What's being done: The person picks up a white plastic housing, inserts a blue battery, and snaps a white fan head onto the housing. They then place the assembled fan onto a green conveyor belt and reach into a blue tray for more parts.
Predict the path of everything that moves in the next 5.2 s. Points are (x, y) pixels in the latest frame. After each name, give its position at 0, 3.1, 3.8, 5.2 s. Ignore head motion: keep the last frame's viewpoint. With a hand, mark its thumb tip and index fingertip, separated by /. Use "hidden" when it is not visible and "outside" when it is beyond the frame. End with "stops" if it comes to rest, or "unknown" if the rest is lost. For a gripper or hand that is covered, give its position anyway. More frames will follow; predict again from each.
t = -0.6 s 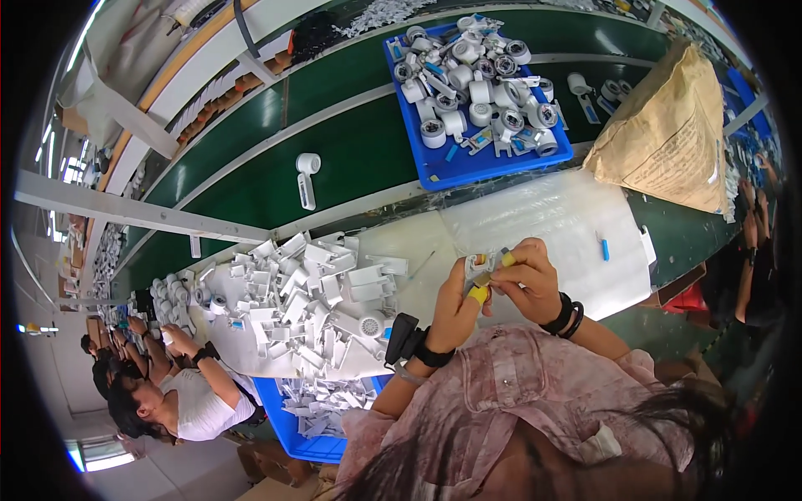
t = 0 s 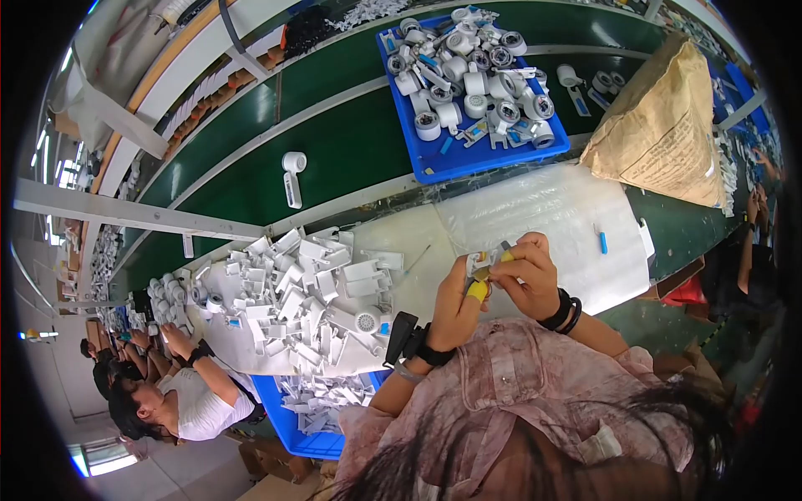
white handheld fan with blue battery: (482, 264) (282, 181) stops
white handheld fan with blue battery: (573, 89) (541, 86) (551, 86) (515, 257)
left hand: (475, 287)/(485, 258) (392, 229)/(396, 215) (405, 240)/(411, 226) (490, 265)/(494, 232)
right hand: (495, 277)/(496, 271) (535, 120)/(531, 113) (552, 87)/(552, 95) (511, 248)/(502, 241)

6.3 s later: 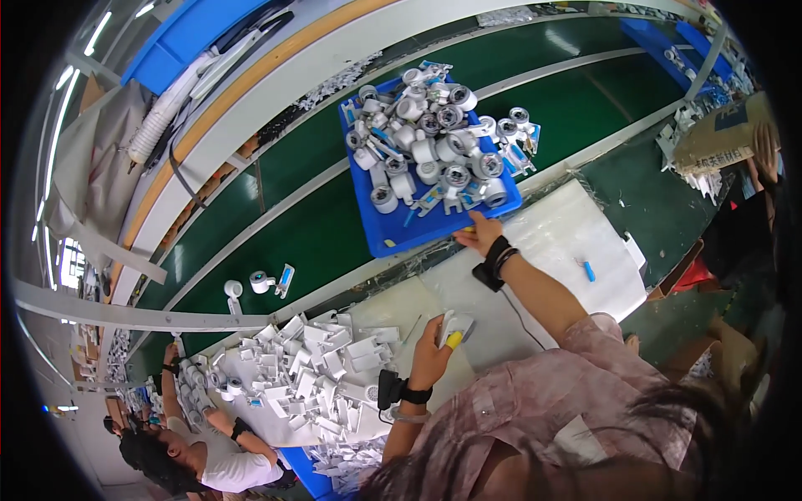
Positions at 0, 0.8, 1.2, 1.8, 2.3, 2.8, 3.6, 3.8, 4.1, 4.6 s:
white handheld fan with blue battery: (455, 328) (486, 346) (497, 337) (503, 360) (505, 362) (505, 362) (510, 357) stops
left hand: (458, 337)/(449, 316) (474, 340)/(465, 313) (477, 334)/(472, 310) (493, 348)/(495, 320) (499, 345)/(501, 324) (505, 342)/(502, 321) (522, 348)/(506, 317) (524, 348)/(506, 316) (521, 348)/(506, 317) (513, 348)/(510, 326)
right hand: (471, 210)/(467, 219) (483, 323)/(478, 344) (509, 322)/(506, 315) (514, 334)/(512, 332) (512, 336)/(511, 332) (519, 336)/(518, 334) (523, 346)/(523, 341) stops

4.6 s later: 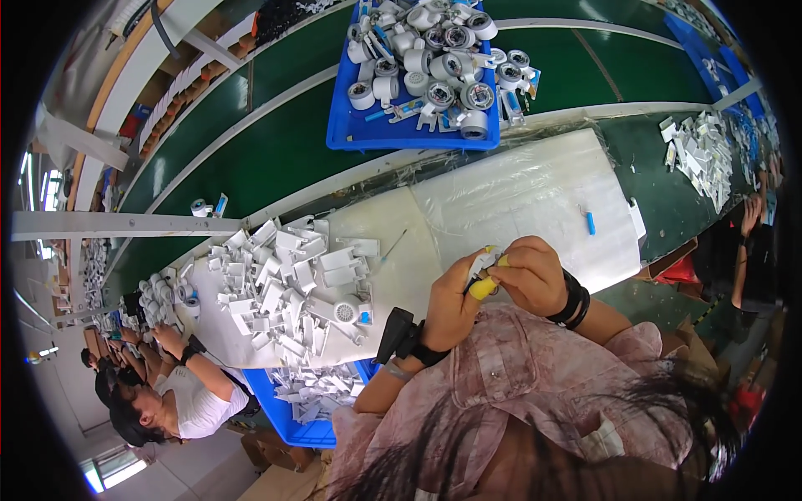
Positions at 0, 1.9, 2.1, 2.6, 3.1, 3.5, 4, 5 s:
white handheld fan with blue battery: (484, 266) (289, 132) stops
white handheld fan with blue battery: hidden (501, 259) (481, 250) (462, 251) (468, 248) (474, 249) (476, 251) (464, 254)
left hand: (483, 281)/(484, 255) (503, 253)/(494, 211) (490, 268)/(482, 232) (458, 244)/(466, 236) (465, 269)/(471, 241) (470, 273)/(475, 244) (471, 274)/(476, 246) (461, 259)/(471, 251)
right hand: (496, 277)/(496, 269) (519, 243)/(512, 242) (506, 261)/(501, 261) (495, 249)/(496, 240) (491, 258)/(490, 254) (489, 261)/(489, 253) (489, 261)/(490, 254) (476, 263)/(479, 255)

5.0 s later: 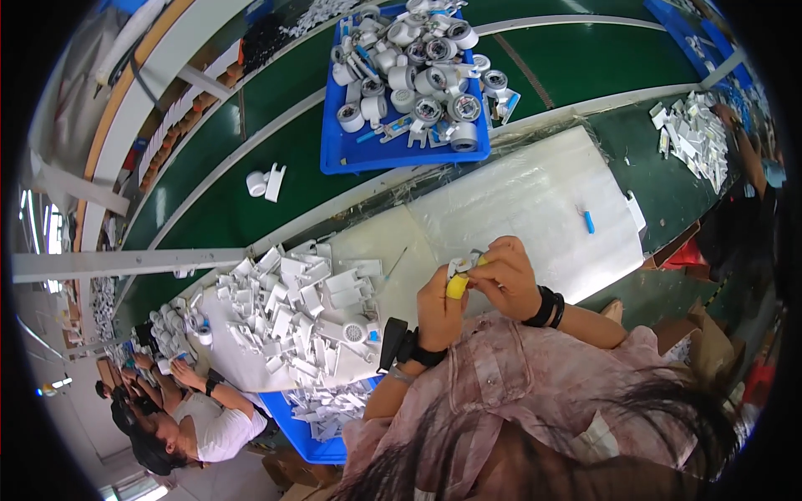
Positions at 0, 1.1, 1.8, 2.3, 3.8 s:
white handheld fan with blue battery: (464, 267) (234, 229) stops
white handheld fan with blue battery: (500, 94) (513, 105) (485, 271) (462, 278) (470, 273)
left hand: (458, 275)/(468, 266) (359, 251)/(353, 238) (479, 274)/(480, 250) (463, 290)/(459, 266) (464, 298)/(468, 271)
right hand: (474, 277)/(475, 270) (522, 117)/(519, 100) (515, 259)/(506, 271) (483, 285)/(483, 271) (481, 286)/(478, 281)

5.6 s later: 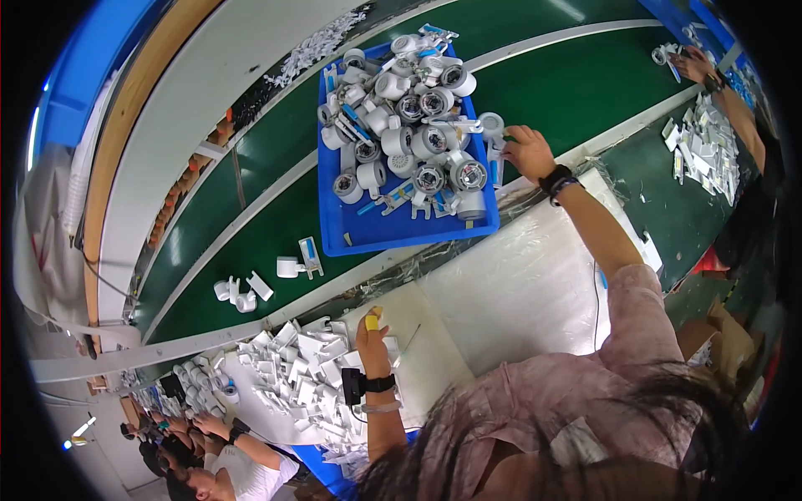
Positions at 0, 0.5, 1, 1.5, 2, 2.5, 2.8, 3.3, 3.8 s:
white handheld fan with blue battery: (494, 140) (520, 349) (472, 412) (473, 451) (471, 440) (485, 421) (453, 420) (460, 429) (465, 433)
left hand: (370, 321)/(370, 308) (515, 340)/(497, 301) (472, 361)/(446, 321) (491, 413)/(497, 384) (483, 381)/(500, 364) (482, 391)/(485, 366) (464, 378)/(466, 353) (470, 395)/(475, 366) (478, 399)/(484, 375)
right hand: (508, 157)/(509, 151) (528, 310)/(528, 309) (504, 385)/(497, 376) (498, 380)/(492, 378) (495, 397)/(494, 390) (504, 380)/(503, 371) (497, 373)/(493, 362) (495, 386)/(493, 388) (496, 387)/(493, 391)

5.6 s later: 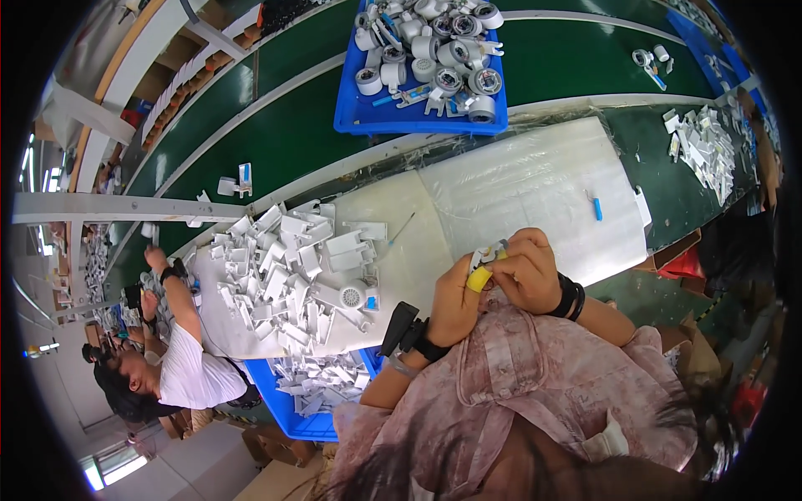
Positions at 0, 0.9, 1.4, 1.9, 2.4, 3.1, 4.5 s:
white handheld fan with blue battery: (486, 261) (482, 260) (494, 247) (483, 256) (463, 257) (417, 249) (337, 277)
left hand: (479, 268)/(488, 256) (470, 268)/(474, 247) (480, 280)/(475, 241) (483, 290)/(490, 261) (444, 229)/(475, 226) (412, 236)/(418, 223) (321, 272)/(329, 263)
right hand: (493, 268)/(495, 264) (513, 277)/(495, 236) (539, 230)/(525, 191) (490, 232)/(471, 205) (439, 211)/(460, 211) (446, 281)/(435, 245) (426, 219)/(415, 197)

